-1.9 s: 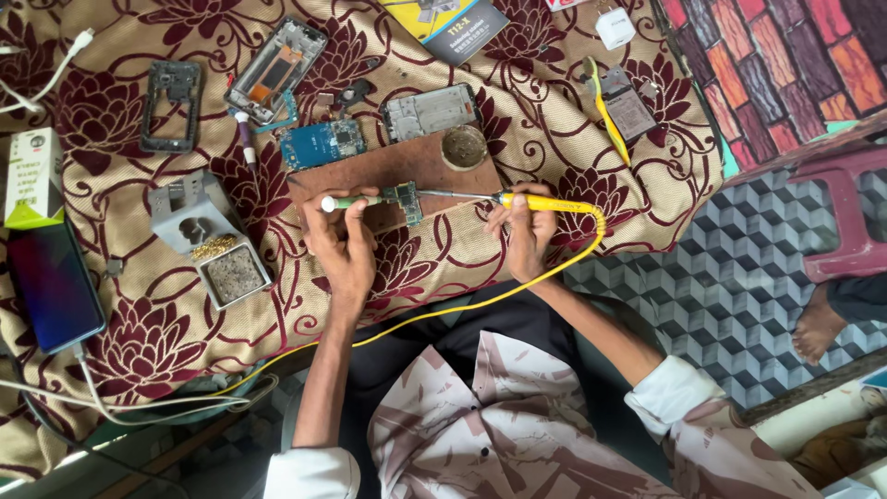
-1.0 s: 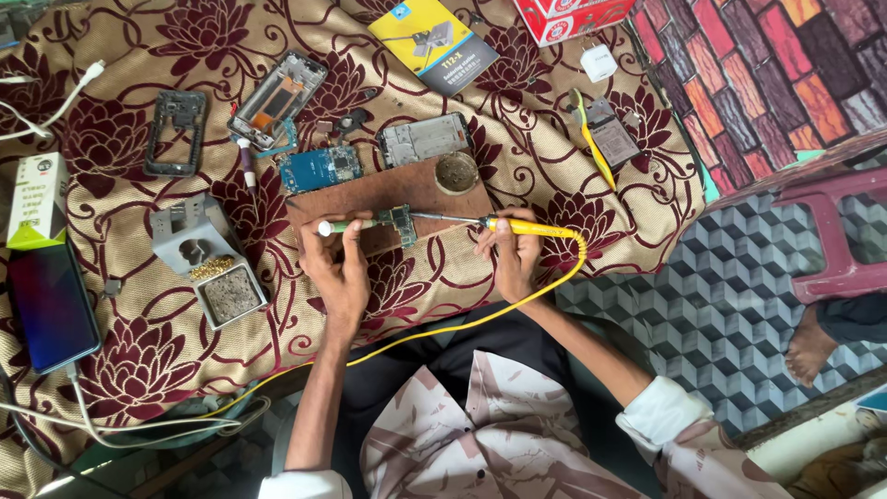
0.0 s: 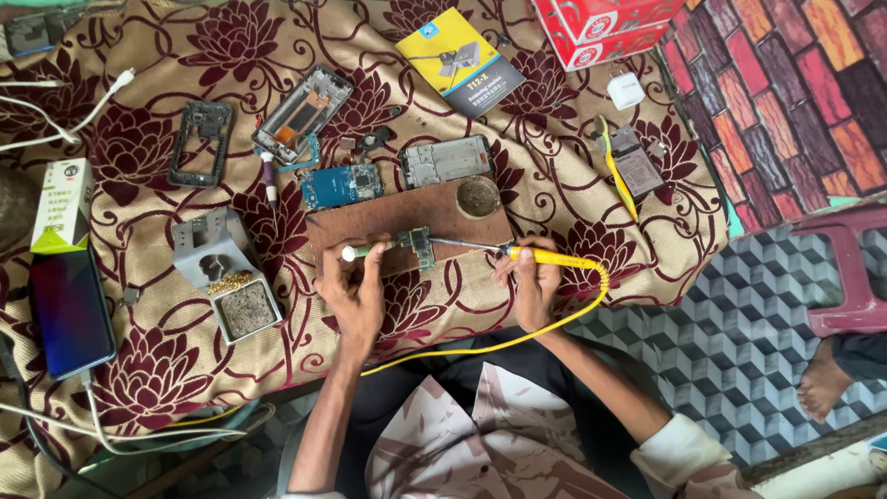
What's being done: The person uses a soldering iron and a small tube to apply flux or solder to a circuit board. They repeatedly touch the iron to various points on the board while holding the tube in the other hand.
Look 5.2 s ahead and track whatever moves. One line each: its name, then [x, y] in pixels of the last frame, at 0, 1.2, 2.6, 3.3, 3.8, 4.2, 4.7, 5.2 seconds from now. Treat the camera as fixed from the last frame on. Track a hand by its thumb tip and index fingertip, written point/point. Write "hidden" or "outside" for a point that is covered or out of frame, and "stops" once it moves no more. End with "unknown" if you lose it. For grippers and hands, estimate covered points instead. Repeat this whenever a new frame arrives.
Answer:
yellow soldering iron: [531, 255] [532, 258] [535, 260] [543, 260] [542, 263] [539, 262] [540, 263] [570, 238]
right hand: [527, 248]/[518, 242] [523, 252]/[518, 253] [528, 255]/[523, 254] [543, 260]/[534, 252] [536, 259]/[531, 254] [533, 259]/[529, 255] [531, 258]/[526, 255] [563, 240]/[568, 226]

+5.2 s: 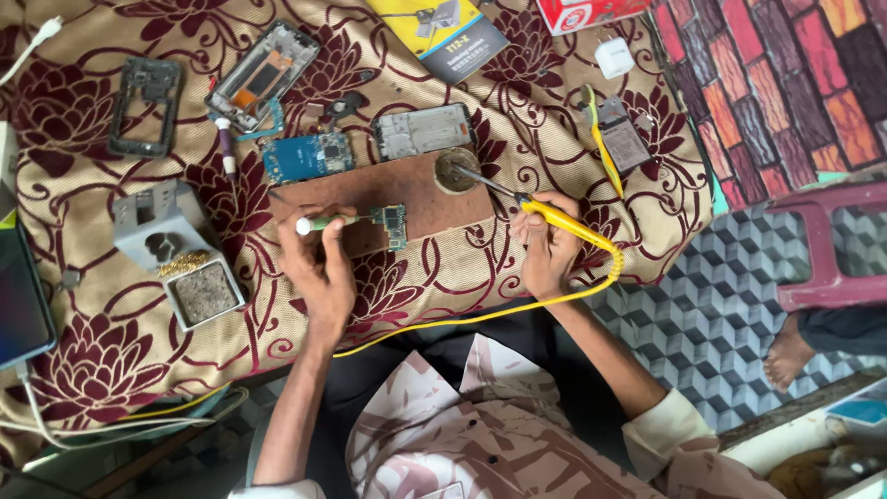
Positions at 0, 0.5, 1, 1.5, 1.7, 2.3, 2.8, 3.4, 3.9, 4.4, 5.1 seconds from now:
yellow soldering iron: [541, 211] [529, 206] [515, 215] [507, 223] [503, 229] [497, 229] [494, 230] stops
green screwdriver with white cap: [327, 222] [330, 216] [323, 214] [319, 215] [316, 217] stops
left hand: [333, 219]/[323, 210] [336, 212]/[324, 206] [332, 210]/[320, 205] [327, 211]/[316, 210] stops
right hand: [534, 213]/[539, 198] [522, 210]/[527, 194] [521, 221]/[511, 209] [512, 222]/[498, 212] [504, 227]/[490, 220] [492, 226]/[484, 219] [486, 227]/[481, 221] [483, 228]/[480, 224] stops

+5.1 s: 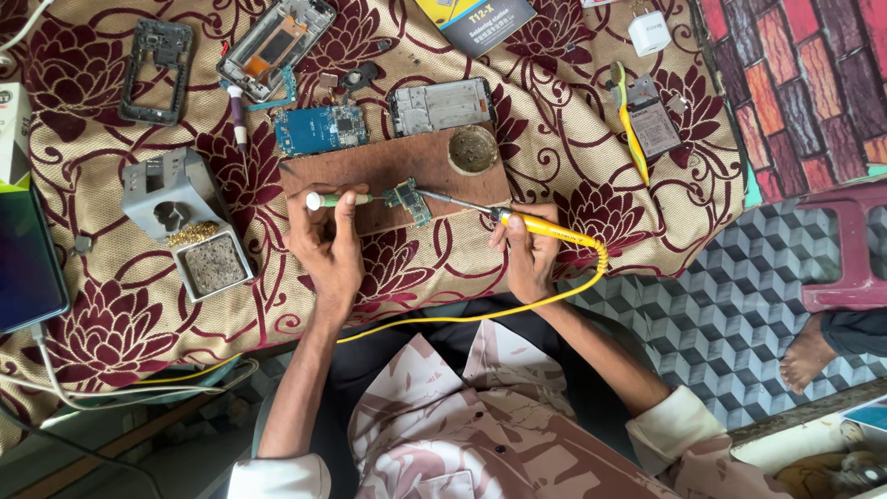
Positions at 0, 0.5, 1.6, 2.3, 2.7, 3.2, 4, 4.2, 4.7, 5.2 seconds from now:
green screwdriver with white cap: [337, 200] [336, 196] [335, 198] [334, 198] [331, 196] [209, 276] [230, 283] [225, 305] [346, 180] [341, 190]
left hand: [346, 193]/[335, 191] [346, 191]/[335, 191] [346, 192]/[336, 190] [345, 192]/[336, 191] [337, 186]/[330, 191] [220, 291]/[212, 298] [238, 302]/[227, 303] [215, 304]/[225, 286] [336, 171]/[347, 172] [336, 187]/[346, 178]

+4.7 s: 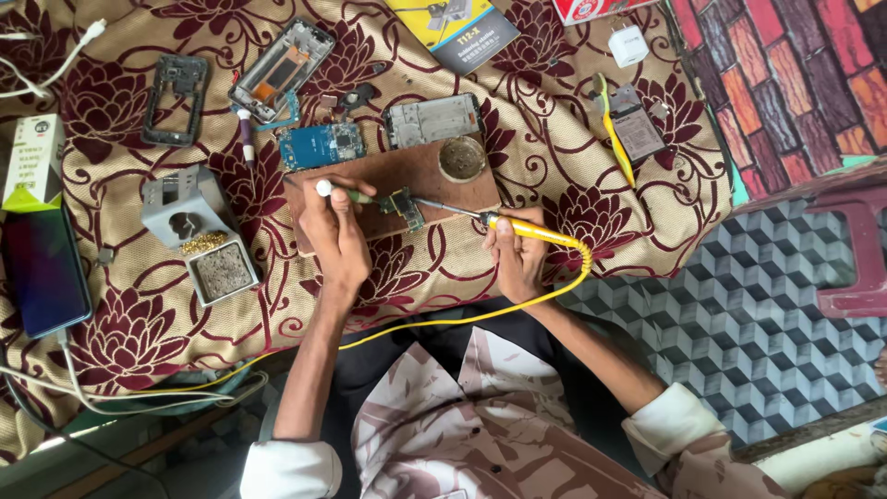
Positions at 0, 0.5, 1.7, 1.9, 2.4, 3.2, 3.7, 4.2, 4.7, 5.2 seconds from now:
yellow soldering iron: [510, 225] [513, 225] [528, 215] [527, 218] [526, 220] [557, 196] [554, 178] [522, 209] [525, 212] [524, 219]
left hand: [336, 186]/[348, 187] [337, 201]/[347, 193] [339, 203]/[346, 191] [339, 204]/[346, 194] [343, 202]/[346, 200] [348, 202]/[349, 205] [358, 196]/[354, 198] [339, 196]/[347, 195] [338, 204]/[349, 194] [337, 204]/[347, 193]
right hand: [504, 222]/[502, 214] [506, 220]/[506, 211] [525, 208]/[518, 209] [525, 210]/[517, 210] [528, 217]/[522, 209] [561, 194]/[555, 188] [550, 171]/[551, 170] [526, 210]/[518, 198] [529, 209]/[519, 207] [526, 214]/[517, 212]

